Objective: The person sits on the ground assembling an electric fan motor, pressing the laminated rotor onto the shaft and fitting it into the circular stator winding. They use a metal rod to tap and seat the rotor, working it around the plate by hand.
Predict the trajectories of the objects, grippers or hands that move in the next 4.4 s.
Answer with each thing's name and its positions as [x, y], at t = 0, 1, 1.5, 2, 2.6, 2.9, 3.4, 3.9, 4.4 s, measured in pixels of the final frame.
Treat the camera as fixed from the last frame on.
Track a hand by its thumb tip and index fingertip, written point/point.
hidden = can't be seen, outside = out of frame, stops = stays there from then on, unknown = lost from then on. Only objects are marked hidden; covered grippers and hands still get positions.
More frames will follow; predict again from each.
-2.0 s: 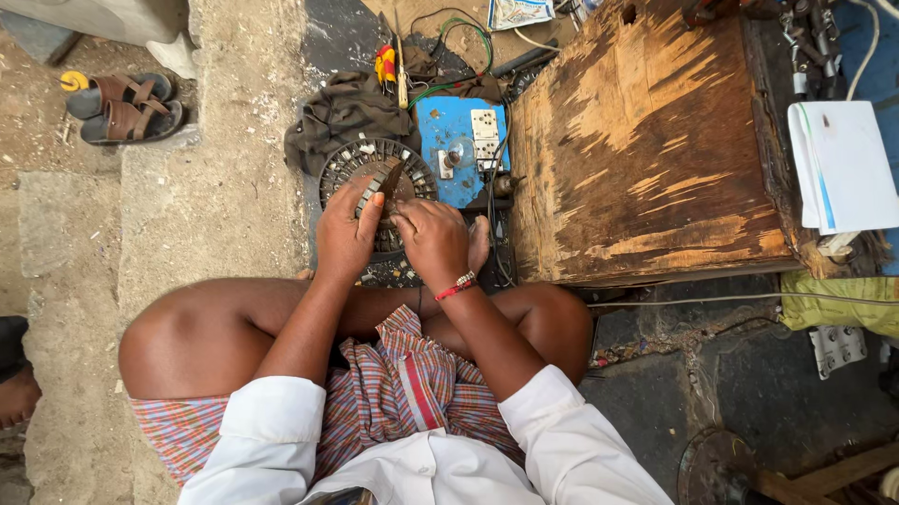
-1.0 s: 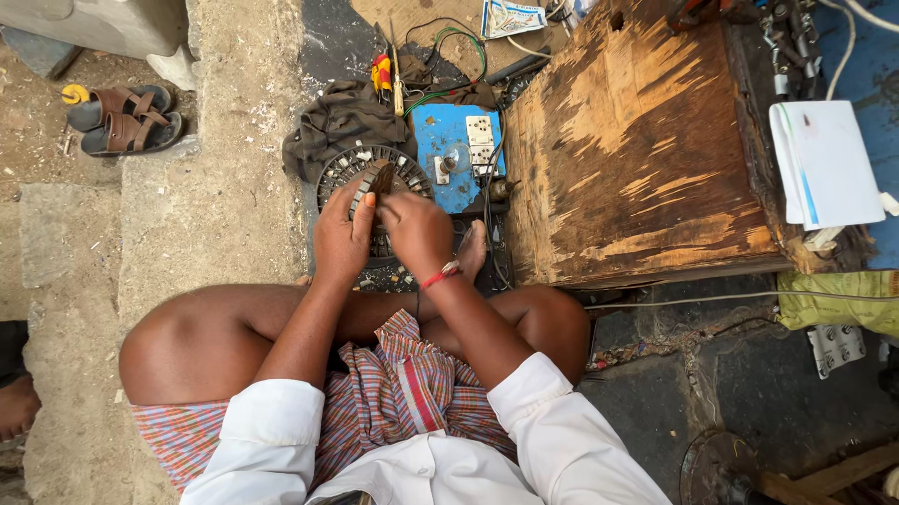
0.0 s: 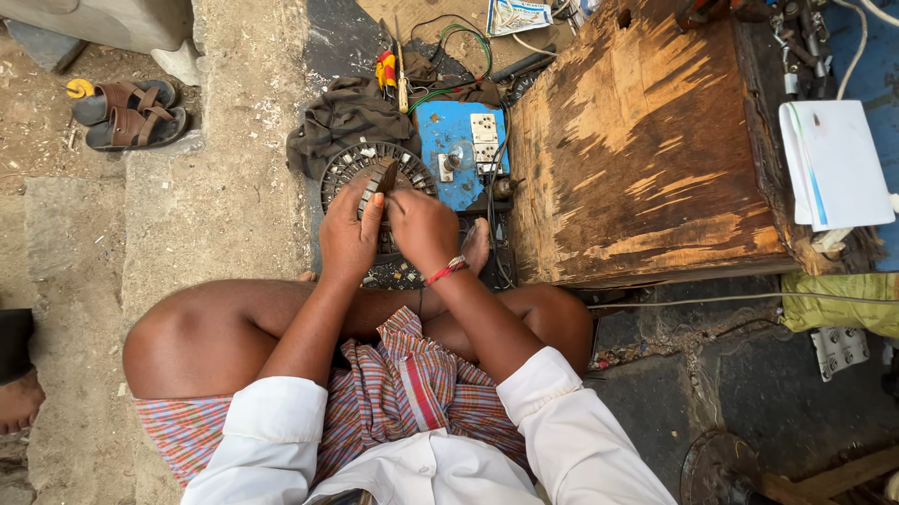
right hand: [390, 200]/[391, 199] [382, 216]/[387, 213] [394, 193]/[393, 190] [393, 197]/[393, 194] [382, 217]/[386, 206] [380, 208]/[384, 196] [387, 204]/[390, 202] [383, 217]/[386, 210] [383, 211]/[384, 206]

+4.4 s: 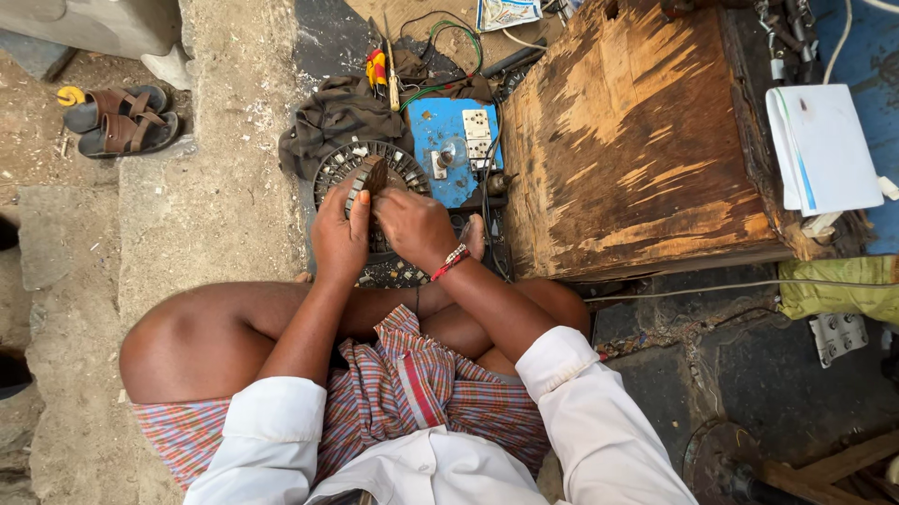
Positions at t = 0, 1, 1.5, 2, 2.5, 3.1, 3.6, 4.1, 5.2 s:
round slotted laminated motor core with shaft: [368, 182] [365, 185] [364, 184] [364, 184] [364, 184] [362, 182] [363, 182] [365, 192] [375, 211]
left hand: [364, 193]/[360, 179] [363, 200]/[357, 185] [360, 197]/[355, 183] [360, 197]/[355, 183] [360, 197]/[354, 180] [354, 194]/[351, 181] [352, 192]/[349, 186] [352, 192]/[349, 188] [333, 199]/[346, 187]
right hand: [378, 211]/[378, 205] [377, 200]/[378, 208] [373, 199]/[375, 207] [373, 199]/[377, 199] [375, 200]/[379, 202] [376, 216]/[372, 202] [377, 224]/[369, 206] [403, 181]/[395, 187] [417, 192]/[411, 183]

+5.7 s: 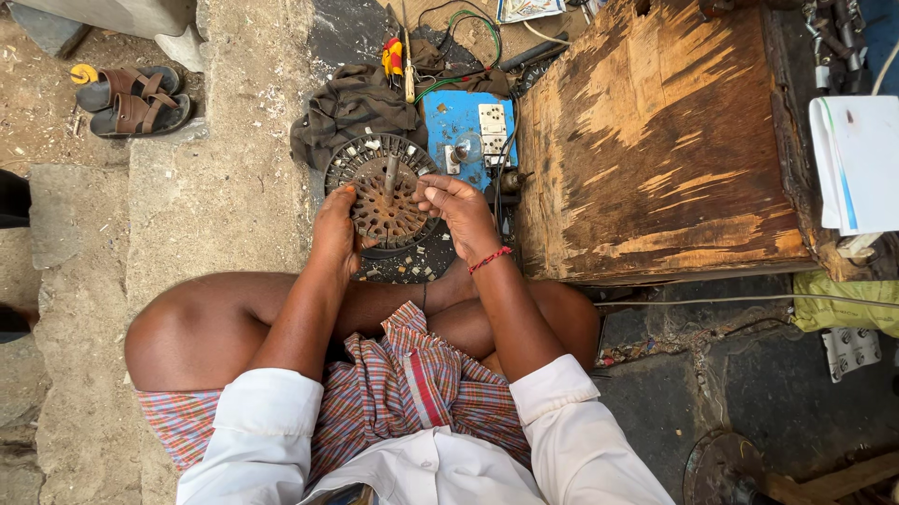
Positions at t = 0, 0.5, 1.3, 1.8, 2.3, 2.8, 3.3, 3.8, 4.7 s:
small thin metal strip tool: [416, 178] [436, 201] [418, 197] [407, 194] [386, 198] [391, 183] hidden hidden [394, 205]
left hand: [347, 189]/[361, 182] [345, 191]/[338, 174] [336, 185]/[323, 163] [345, 184]/[334, 168] [342, 170]/[329, 156] [351, 182]/[338, 168] [353, 185]/[342, 171] [359, 188]/[347, 172] [359, 181]/[348, 163]
right hand: [429, 190]/[421, 181] [460, 186]/[455, 183] [427, 181]/[425, 183] [410, 199]/[410, 192] [392, 204]/[391, 198] [393, 185]/[396, 183] [398, 177]/[401, 176] [398, 183]/[400, 185] [397, 206]/[397, 201]

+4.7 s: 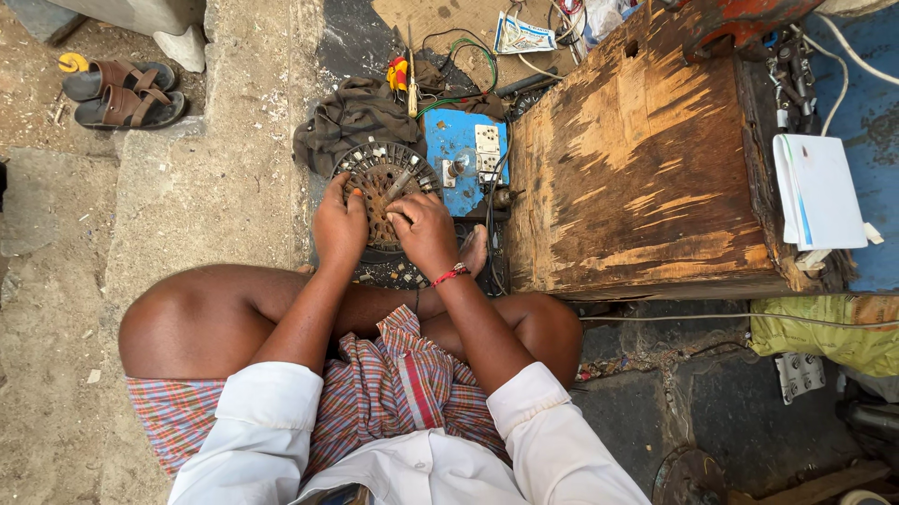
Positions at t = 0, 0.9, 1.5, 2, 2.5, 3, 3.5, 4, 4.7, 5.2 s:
small thin metal strip tool: [386, 215] [401, 203] [412, 195] [405, 194] hidden hidden hidden hidden hidden hidden
left hand: [354, 189]/[343, 172] [350, 201]/[338, 180] [366, 199]/[347, 174] [367, 197]/[347, 170] [369, 189]/[348, 167] [387, 192]/[367, 165] [387, 193]/[369, 165] [385, 182]/[369, 162] stops
right hand: [390, 216]/[390, 211] [402, 224]/[393, 218] [417, 199]/[417, 192] [404, 196]/[409, 188] [407, 201]/[407, 183] [418, 195]/[411, 187] [413, 206]/[407, 195] [410, 201]/[402, 185] [404, 219]/[403, 206] [403, 214]/[404, 208]

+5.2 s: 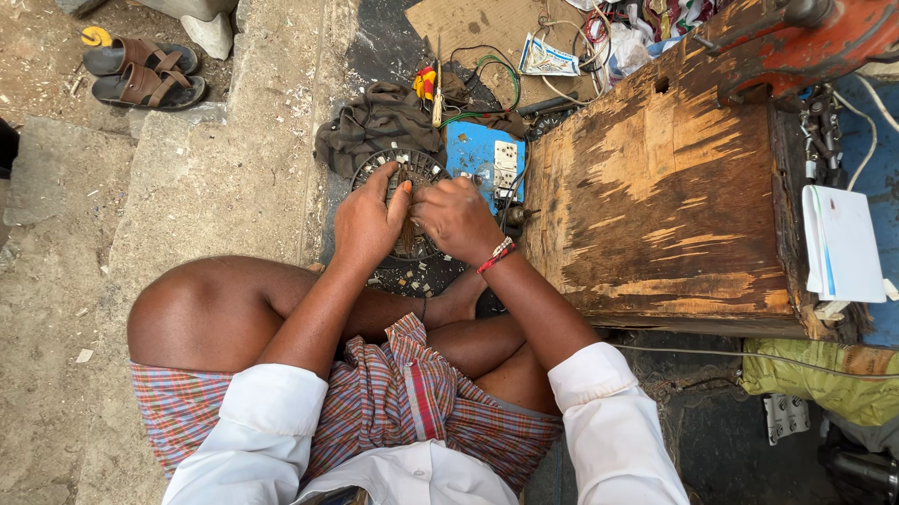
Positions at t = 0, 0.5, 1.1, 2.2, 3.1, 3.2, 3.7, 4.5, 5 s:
left hand: [405, 185]/[390, 165] [405, 193]/[393, 159] [400, 186]/[389, 156] [396, 190]/[386, 164] [394, 190]/[385, 166] [390, 191]/[383, 166] stops

